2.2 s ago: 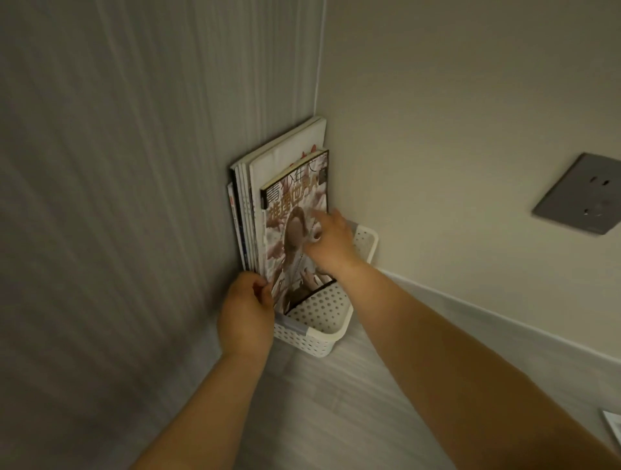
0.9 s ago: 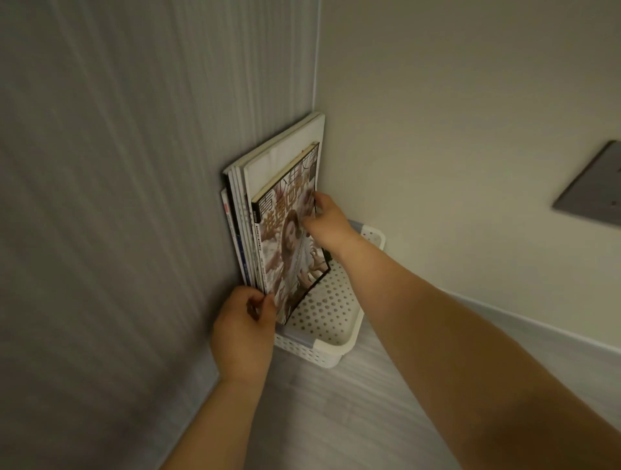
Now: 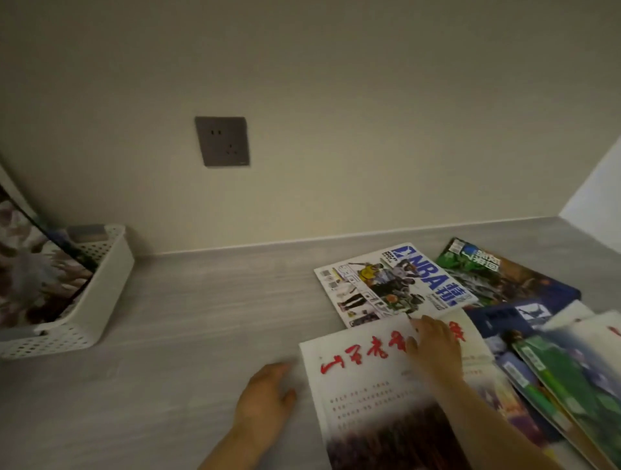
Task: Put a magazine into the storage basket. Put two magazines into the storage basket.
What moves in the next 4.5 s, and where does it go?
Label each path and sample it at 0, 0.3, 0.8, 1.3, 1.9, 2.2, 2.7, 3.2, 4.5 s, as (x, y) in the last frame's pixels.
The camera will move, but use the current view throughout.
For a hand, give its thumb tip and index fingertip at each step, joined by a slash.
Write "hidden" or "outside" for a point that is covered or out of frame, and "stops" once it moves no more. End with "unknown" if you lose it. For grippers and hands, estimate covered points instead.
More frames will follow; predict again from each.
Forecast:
white magazine with autumn forest cover: (383, 412) (392, 416) (395, 409) (221, 296) outside outside outside outside hidden
white NBA magazine: (393, 286) (393, 286) (393, 286) (393, 286) (393, 286) (393, 286) (393, 286) (393, 286) (364, 289)
left hand: (296, 376)/(289, 343) (352, 391)/(319, 351) (343, 381)/(353, 361) (161, 290)/(160, 271) outside outside outside outside (393, 335)/(375, 305)
right hand: (408, 331)/(412, 312) (426, 360)/(433, 332) (416, 355)/(424, 330) (284, 278)/(282, 263) (62, 173)/(55, 157) (55, 198)/(62, 196) outside/(18, 207) outside (463, 330)/(461, 309)

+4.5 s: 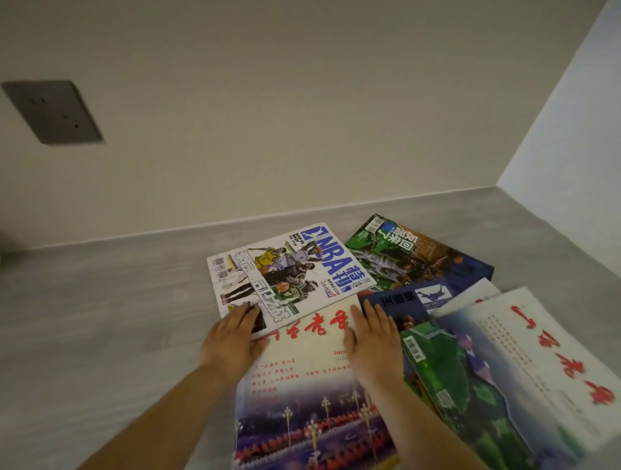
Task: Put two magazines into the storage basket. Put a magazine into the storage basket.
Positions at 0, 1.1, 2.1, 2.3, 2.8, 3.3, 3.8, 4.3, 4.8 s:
white NBA magazine: (288, 274) (273, 294) outside outside outside outside outside stops
white magazine with purple street and red flags cover: (309, 388) (309, 388) (309, 388) (309, 388) (309, 388) (309, 388) (309, 388) (309, 388) (295, 420)
left hand: (269, 331)/(256, 297) (207, 293)/(181, 271) outside outside outside outside outside outside (258, 398)/(241, 361)
right hand: (346, 321)/(353, 296) (313, 250)/(306, 243) outside outside outside outside outside (107, 295)/(114, 287) (340, 372)/(355, 335)

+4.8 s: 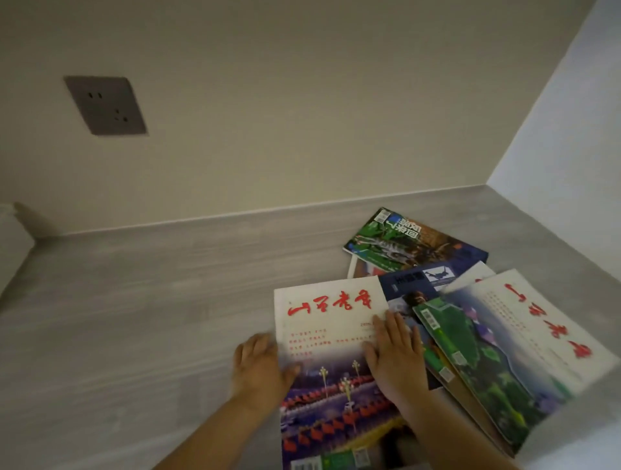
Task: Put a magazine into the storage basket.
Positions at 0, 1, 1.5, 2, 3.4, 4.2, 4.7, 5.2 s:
white magazine with purple street and red flags cover: (335, 368) (300, 312) (116, 252) outside outside outside stops
left hand: (296, 357)/(277, 329) (252, 315)/(257, 299) outside outside outside outside (259, 348)/(264, 347) (413, 329)/(410, 303)
right hand: (366, 335)/(376, 305) (353, 292)/(350, 285) (159, 230)/(147, 230) outside outside (28, 237)/(20, 233) (377, 303)/(371, 295) (498, 339)/(514, 326)

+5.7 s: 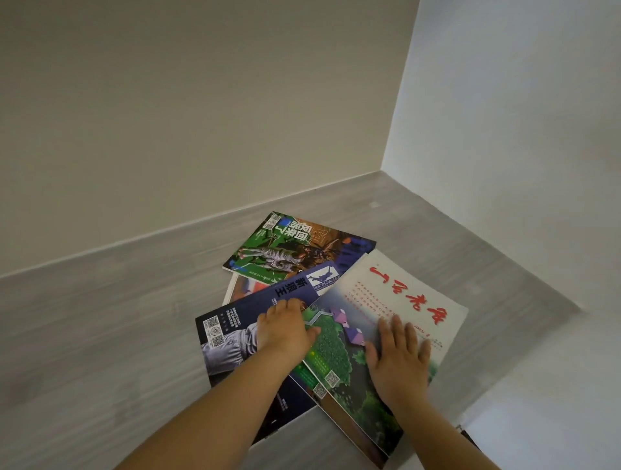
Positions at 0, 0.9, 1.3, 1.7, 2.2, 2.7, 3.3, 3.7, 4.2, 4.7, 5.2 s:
white magazine with green landscape cover: (378, 339) (118, 258) outside outside outside outside outside stops
dark blue NBA magazine: (247, 344) (247, 344) (247, 344) (247, 344) (247, 344) (247, 344) (247, 344) (247, 344) (247, 344) (267, 344) (258, 358)
left hand: (317, 323)/(299, 302) outside outside outside outside outside outside outside (179, 377)/(168, 343) (242, 335)/(222, 294) (219, 340)/(203, 330)
right hand: (365, 337)/(383, 313) (196, 267)/(181, 254) outside outside outside outside outside outside (282, 311)/(288, 290) (308, 321)/(322, 292) (300, 327)/(307, 296)

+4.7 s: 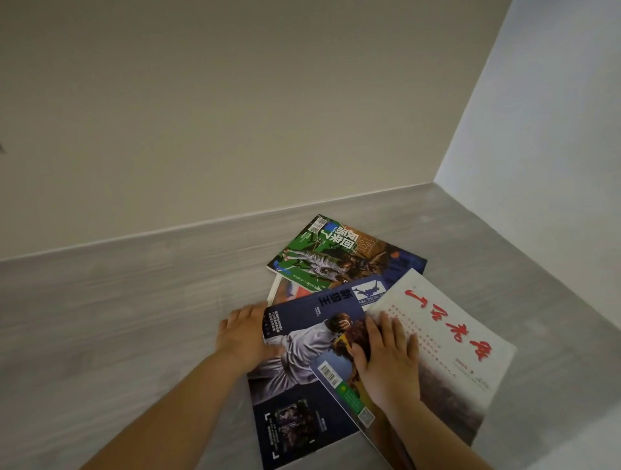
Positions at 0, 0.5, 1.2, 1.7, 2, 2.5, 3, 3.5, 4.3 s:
dark blue NBA magazine: (306, 354) (298, 366) (227, 325) (3, 283) outside outside outside outside outside
left hand: (284, 341)/(266, 296) (262, 344)/(246, 330) (126, 328)/(90, 343) outside outside outside outside outside outside
right hand: (353, 338)/(369, 308) (344, 342)/(353, 310) (287, 294)/(288, 286) (26, 289)/(9, 272) outside outside outside outside outside

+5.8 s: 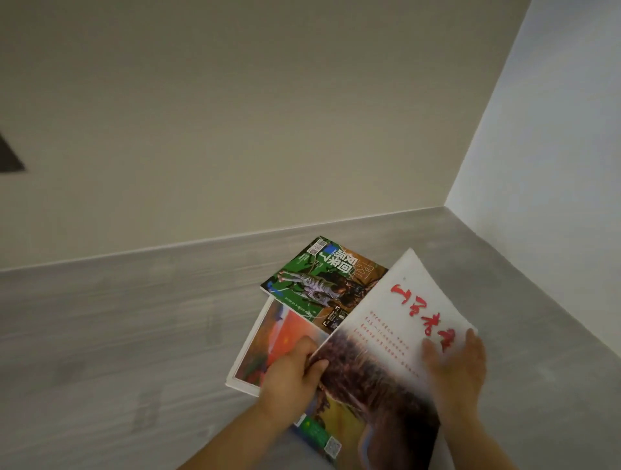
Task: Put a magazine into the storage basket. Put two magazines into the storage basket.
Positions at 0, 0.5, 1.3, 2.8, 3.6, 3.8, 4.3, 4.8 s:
white magazine with autumn forest cover: (383, 368) (215, 288) outside outside hidden hidden hidden hidden
green, brown and blue basketball magazine: (328, 283) (328, 283) (328, 283) (328, 283) (328, 283) (328, 283) (344, 282) (338, 274)
left hand: (323, 353)/(320, 350) (134, 326)/(134, 315) outside outside (186, 363)/(195, 350) (246, 346)/(245, 329) (281, 283)/(266, 273) (274, 276)/(277, 276)
right hand: (423, 339)/(467, 329) (274, 294)/(269, 270) outside outside (308, 304)/(306, 293) (340, 325)/(353, 303) (344, 334)/(350, 308) (348, 325)/(352, 306)

